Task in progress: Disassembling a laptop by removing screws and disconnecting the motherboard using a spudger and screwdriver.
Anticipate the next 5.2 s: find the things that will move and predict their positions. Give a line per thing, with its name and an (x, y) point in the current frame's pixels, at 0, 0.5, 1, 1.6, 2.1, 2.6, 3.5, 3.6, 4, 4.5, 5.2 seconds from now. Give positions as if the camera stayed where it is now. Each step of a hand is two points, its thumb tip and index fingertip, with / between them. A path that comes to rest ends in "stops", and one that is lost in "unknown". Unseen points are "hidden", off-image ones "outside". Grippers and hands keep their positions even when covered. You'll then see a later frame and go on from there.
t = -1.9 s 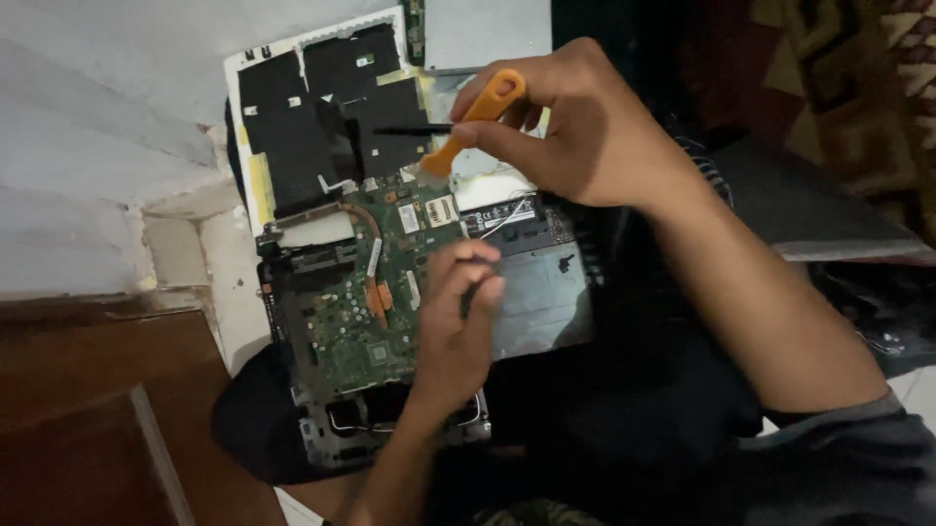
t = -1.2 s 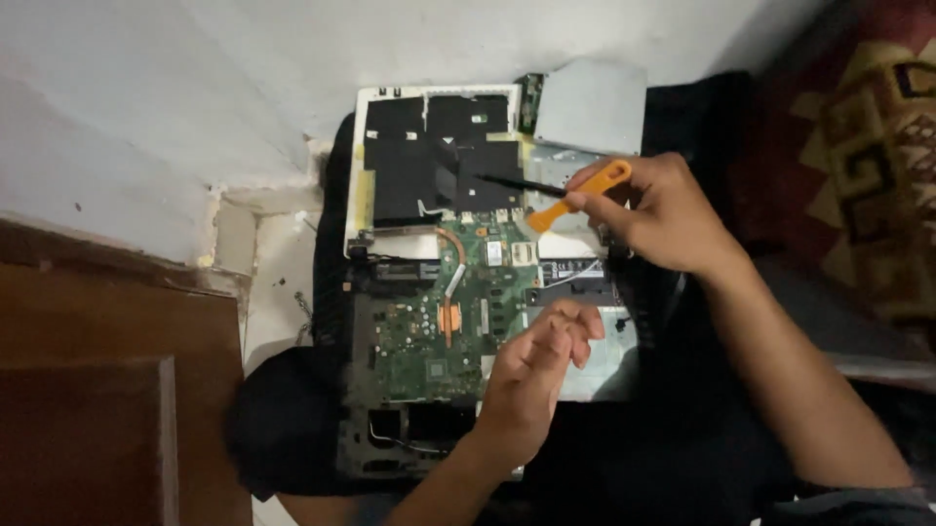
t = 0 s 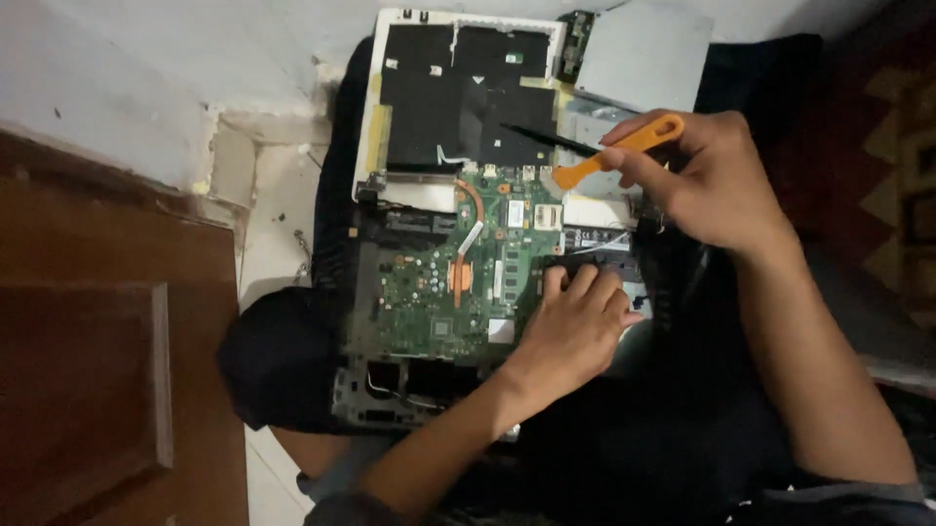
orange-handled brush: (617, 152) (622, 155) (614, 159) (615, 153) (615, 156) (625, 180) (480, 327) (465, 319) (458, 315) (410, 311) (410, 279)
left hand: (640, 312)/(611, 310) (630, 300)/(607, 297) (525, 319)/(517, 303) (427, 356)/(366, 274) (426, 357)/(378, 279) (425, 353)/(374, 288) (423, 361)/(374, 289) (423, 358)/(376, 290) stops
right hand: (604, 156)/(604, 146) (612, 152)/(611, 147) (603, 156)/(607, 156) (604, 143)/(611, 147) (601, 146)/(611, 148) (615, 172)/(619, 170) (485, 342)/(461, 333) (468, 331)/(452, 320) (473, 327)/(446, 322) (425, 321)/(395, 307) (408, 280)/(408, 281)

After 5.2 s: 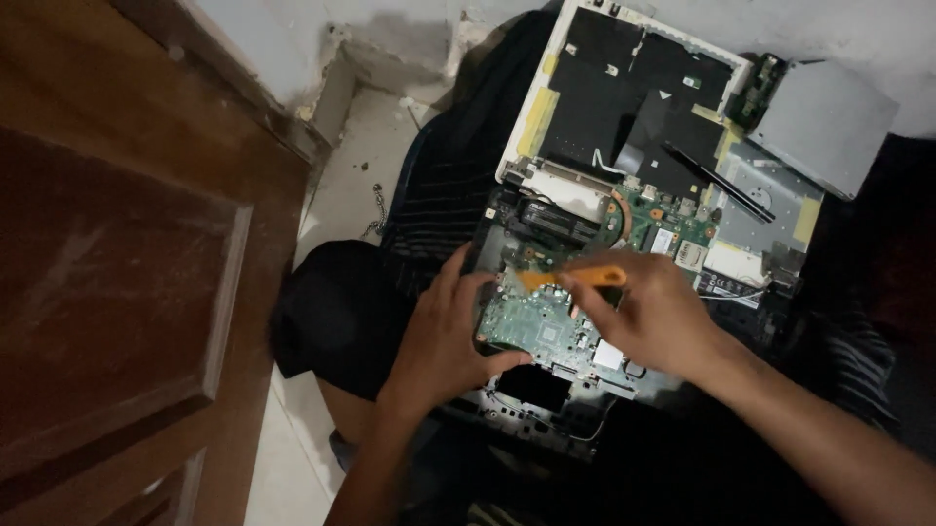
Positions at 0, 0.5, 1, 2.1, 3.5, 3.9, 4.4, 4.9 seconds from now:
orange-handled brush: (566, 278) (736, 206) (886, 175) outside outside (841, 229) outside outside
green laptop motherboard: (575, 302) (575, 302) (575, 302) (583, 276) (601, 286) (607, 307) (626, 309) (639, 315)
left hand: (529, 359)/(495, 281) (532, 366)/(493, 281) (555, 278)/(553, 268) (609, 220)/(595, 227) (617, 239)/(613, 237) (628, 261)/(627, 273) (644, 269)/(645, 279) (638, 270)/(663, 282)
right hand: (570, 279)/(558, 279) (684, 199)/(678, 190) (831, 151)/(818, 160) (825, 159)/(836, 156) (839, 161)/(851, 163) (770, 214)/(776, 201) (850, 258)/(786, 179) (767, 321)/(762, 359)

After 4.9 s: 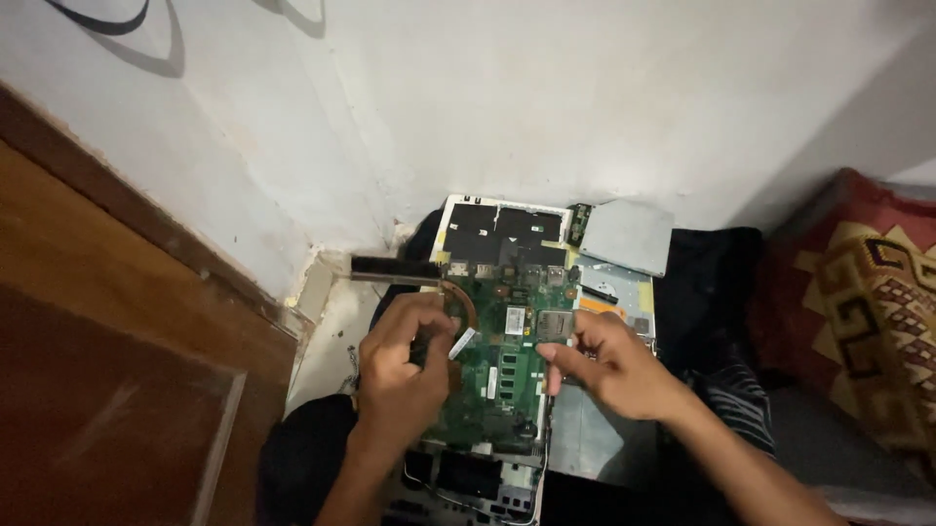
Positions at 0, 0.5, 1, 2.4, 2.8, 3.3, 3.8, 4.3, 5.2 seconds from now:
green laptop motherboard: (471, 364) (490, 360) (517, 319) (555, 322) (542, 321) (489, 278) (519, 281) (558, 295) (553, 330)
left hand: (440, 327)/(452, 330) (460, 332)/(472, 332) (446, 353)/(437, 325) (468, 390)/(478, 371) (457, 380)/(466, 369) (413, 352)/(424, 332) (581, 376)/(566, 324) (453, 350)/(412, 309) (459, 369)/(474, 370)
right hand: (541, 348)/(554, 376) (566, 329)/(592, 350) (600, 294)/(602, 304) (620, 283)/(604, 272) (613, 285)/(597, 279) (588, 307)/(638, 229) (525, 336)/(530, 295) (633, 283)/(642, 279) (605, 295)/(609, 280)

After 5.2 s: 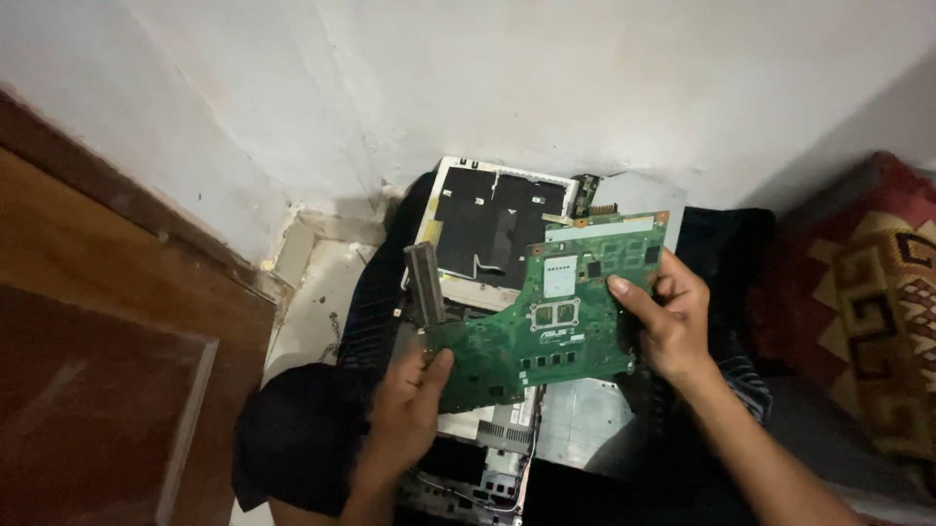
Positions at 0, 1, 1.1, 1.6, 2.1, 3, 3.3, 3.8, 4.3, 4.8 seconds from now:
black screwdriver: (591, 273) (591, 273) (591, 273) (591, 273) (591, 273) (587, 254) (670, 254) (638, 369) (627, 359) (598, 361)
green laptop motherboard: (551, 316) (559, 323) (558, 323) (509, 328) (472, 381) stops
left hand: (446, 353)/(462, 351) (453, 372)/(463, 391) (449, 372)/(467, 378) (401, 356)/(417, 377) (385, 382)/(382, 404) (392, 387)/(369, 378) (390, 389)/(365, 373) (399, 391)/(363, 372) (399, 378)/(387, 371) (555, 421)/(550, 407)
right hand: (612, 281)/(617, 264) (616, 281)/(616, 244) (615, 284)/(615, 250) (574, 295)/(571, 303) (546, 376)/(576, 383) (612, 266)/(607, 258) (708, 245)/(694, 250) (621, 342)/(623, 354) (629, 322)/(628, 338) (624, 329)/(611, 337)

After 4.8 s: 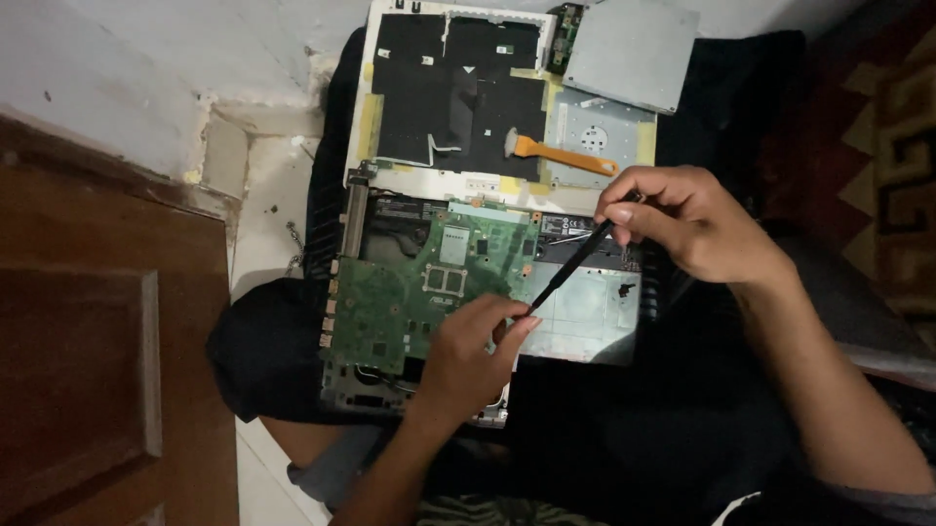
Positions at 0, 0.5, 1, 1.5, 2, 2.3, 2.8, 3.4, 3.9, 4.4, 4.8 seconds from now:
black screwdriver: (576, 259) (541, 278) (534, 279) (532, 290) (537, 278) (533, 271) (519, 290) (501, 315) (500, 323) (492, 327) (472, 301)
left hand: (534, 321)/(528, 307) (495, 315)/(486, 310) (494, 320)/(481, 329) (503, 325)/(480, 320) (486, 323)/(473, 325) (452, 316)/(460, 327) (439, 304)/(465, 301) (436, 310)/(462, 304) (426, 316)/(457, 310) (427, 318)/(449, 319) (402, 302)/(424, 299)
right hand: (611, 210)/(595, 221) (565, 282)/(552, 272) (585, 285)/(562, 267) (587, 297)/(564, 275) (590, 288)/(572, 268) (588, 279)/(566, 258) (584, 295)/(576, 281) (572, 320)/(567, 299) (579, 331)/(565, 310) (571, 338)/(555, 316) (528, 313)/(521, 286)

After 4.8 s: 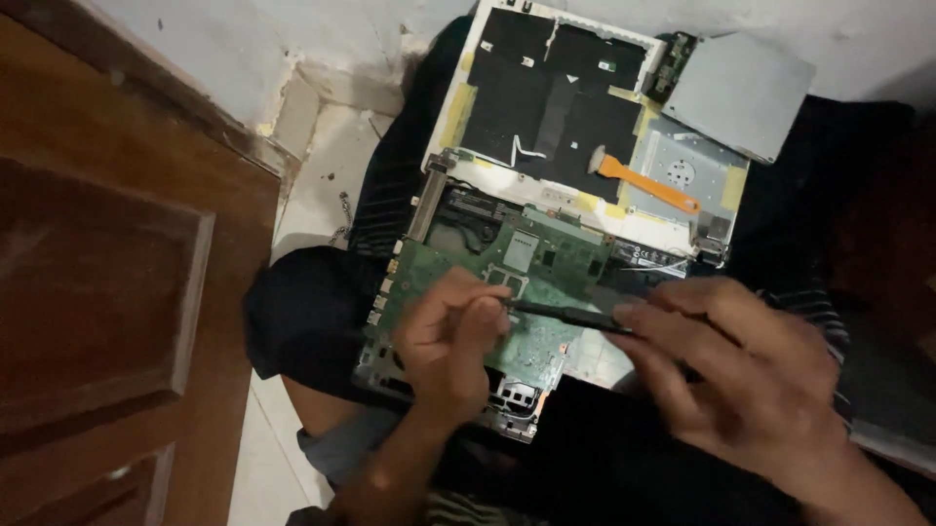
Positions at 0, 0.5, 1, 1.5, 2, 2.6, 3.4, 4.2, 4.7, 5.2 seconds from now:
black screwdriver: (586, 317) (626, 276) (599, 360) hidden hidden hidden (599, 345) (592, 340) (595, 340) (577, 324)
left hand: (486, 300)/(506, 301) (450, 283)/(458, 290) (369, 283)/(358, 283) (401, 308)/(392, 307) (427, 325)/(406, 312) (432, 317)/(412, 314) (437, 301)/(419, 309) stops
right hand: (621, 339)/(621, 310) (634, 301)/(647, 272) (608, 372)/(604, 360) (657, 486)/(675, 469) (620, 426)/(634, 424) (639, 407)/(628, 385) (652, 386)/(633, 343) (637, 375)/(617, 335) (644, 389)/(619, 329) (620, 362)/(602, 317)

